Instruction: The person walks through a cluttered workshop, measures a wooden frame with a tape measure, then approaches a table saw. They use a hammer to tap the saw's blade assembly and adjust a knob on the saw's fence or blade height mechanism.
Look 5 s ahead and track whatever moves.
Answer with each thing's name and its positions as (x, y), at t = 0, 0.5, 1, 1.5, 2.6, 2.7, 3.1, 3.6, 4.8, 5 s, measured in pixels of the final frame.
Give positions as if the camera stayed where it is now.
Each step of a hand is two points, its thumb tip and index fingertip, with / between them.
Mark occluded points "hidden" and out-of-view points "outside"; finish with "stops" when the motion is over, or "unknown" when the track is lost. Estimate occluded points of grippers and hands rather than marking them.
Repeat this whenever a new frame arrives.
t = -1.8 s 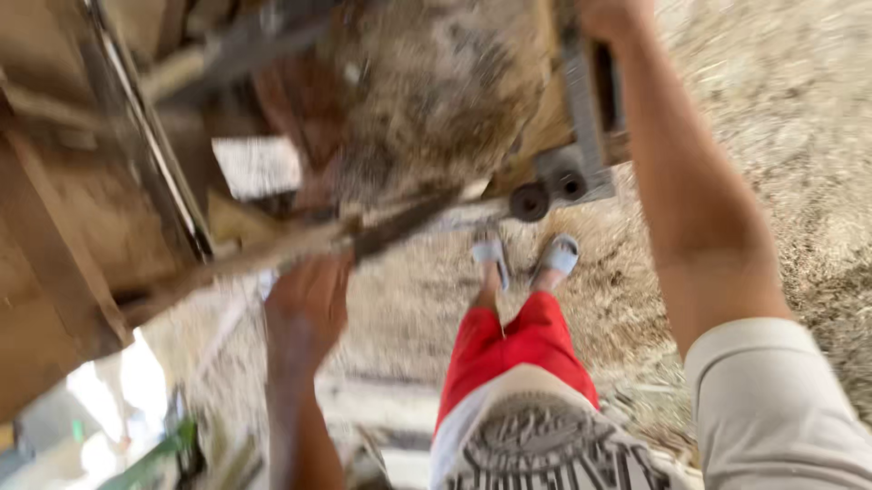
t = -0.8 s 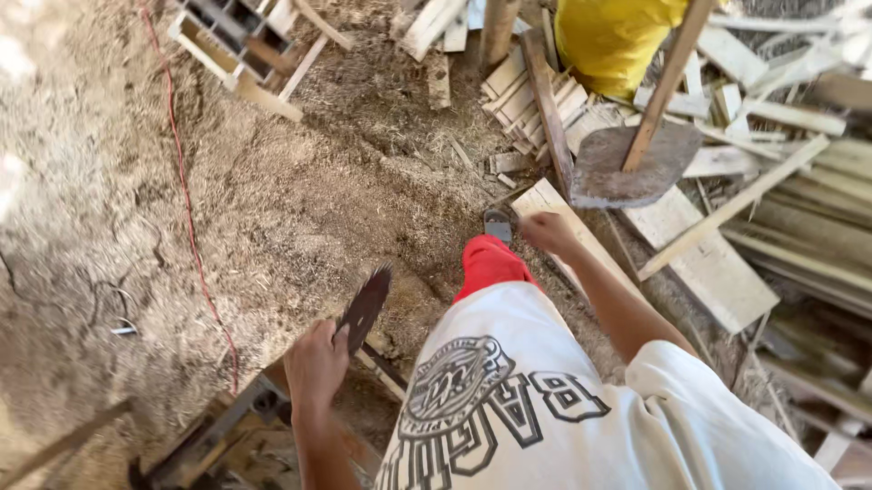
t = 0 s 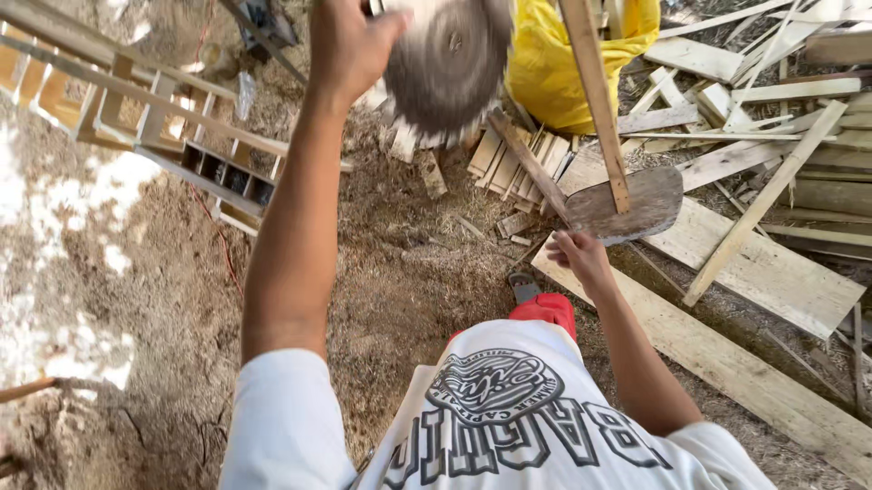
toothed circular saw blade: (450, 48) (426, 35) (402, 22) stops
grey circular saw blade: hidden hidden (464, 70) (468, 52) outside outside outside outside (424, 15) (424, 15)
right hand: (561, 232)/(553, 238) (587, 260)/(580, 266) (488, 113)/(486, 115) (468, 67)/(462, 59) outside outside outside outside (474, 63)/(469, 61) (470, 62)/(467, 57)

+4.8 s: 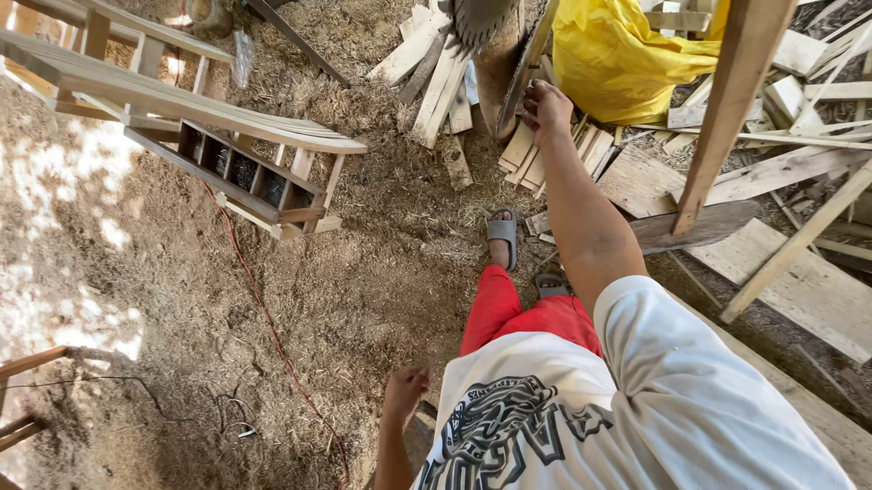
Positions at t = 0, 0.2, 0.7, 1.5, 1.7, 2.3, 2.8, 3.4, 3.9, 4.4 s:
dark circular saw blade with rusty center: (529, 65) (525, 64) (522, 52) (552, 42) (568, 43) (505, 193) (411, 303) (380, 343) (344, 378) outside
left hand: (429, 361)/(435, 364) (422, 370)/(425, 372) (419, 353)/(420, 357) (427, 315)/(425, 316) (446, 298)/(440, 293) (524, 234)/(518, 231) (401, 324)/(402, 333) (372, 375)/(382, 380) (345, 411)/(341, 416) outside
right hand: (537, 69)/(529, 64) (530, 65)/(526, 57) (534, 68)/(531, 67) (558, 53)/(548, 78) (584, 47)/(565, 53) (537, 170)/(531, 181) (528, 75)/(530, 68) (537, 63)/(535, 72) (521, 163)/(528, 168) (487, 277)/(489, 283)

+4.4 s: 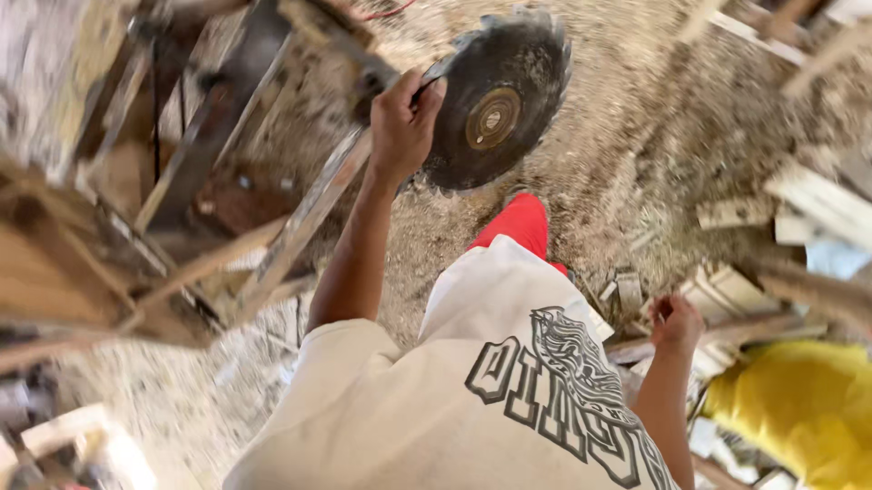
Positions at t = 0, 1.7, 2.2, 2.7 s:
dark circular saw blade with rusty center: (492, 112) (238, 109) hidden hidden
left hand: (441, 80)/(425, 104) (197, 108)/(211, 108) unknown
right hand: (676, 283)/(670, 285) (515, 80)/(523, 87) (515, 29)/(525, 32) (379, 18)/(384, 22)

